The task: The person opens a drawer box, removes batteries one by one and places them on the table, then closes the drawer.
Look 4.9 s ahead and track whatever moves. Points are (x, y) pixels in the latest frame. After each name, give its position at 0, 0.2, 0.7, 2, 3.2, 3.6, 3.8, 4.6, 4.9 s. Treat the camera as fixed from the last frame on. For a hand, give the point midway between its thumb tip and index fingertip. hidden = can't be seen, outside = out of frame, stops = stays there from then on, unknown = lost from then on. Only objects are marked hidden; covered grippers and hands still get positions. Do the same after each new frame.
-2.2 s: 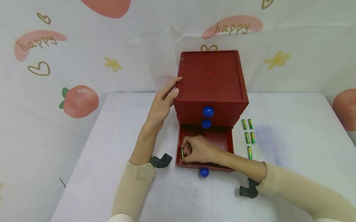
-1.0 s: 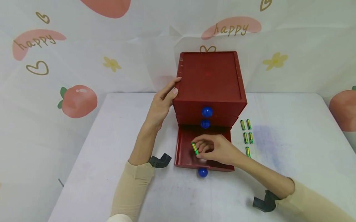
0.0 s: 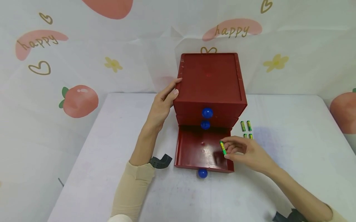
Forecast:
green and gold battery: (223, 148) (230, 148) (247, 151) (256, 154) stops
right hand: (223, 151) (230, 151) (247, 154) (257, 157) (256, 157) (255, 157) (252, 159) (240, 176) (232, 182)

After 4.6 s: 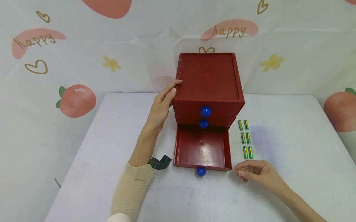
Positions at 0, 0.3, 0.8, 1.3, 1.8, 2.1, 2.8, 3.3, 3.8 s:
red drawer with blue knob: (202, 149) (202, 149) (202, 149) (202, 149) (202, 149) (202, 148) (202, 148) (203, 145) (204, 141)
right hand: (238, 174) (230, 180) (219, 181) (210, 178) (203, 178) (198, 178) (196, 174) (196, 170) (198, 162)

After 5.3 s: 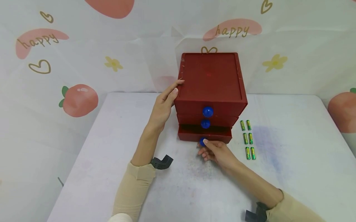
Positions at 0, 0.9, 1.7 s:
right hand: (199, 145) (201, 137) unknown

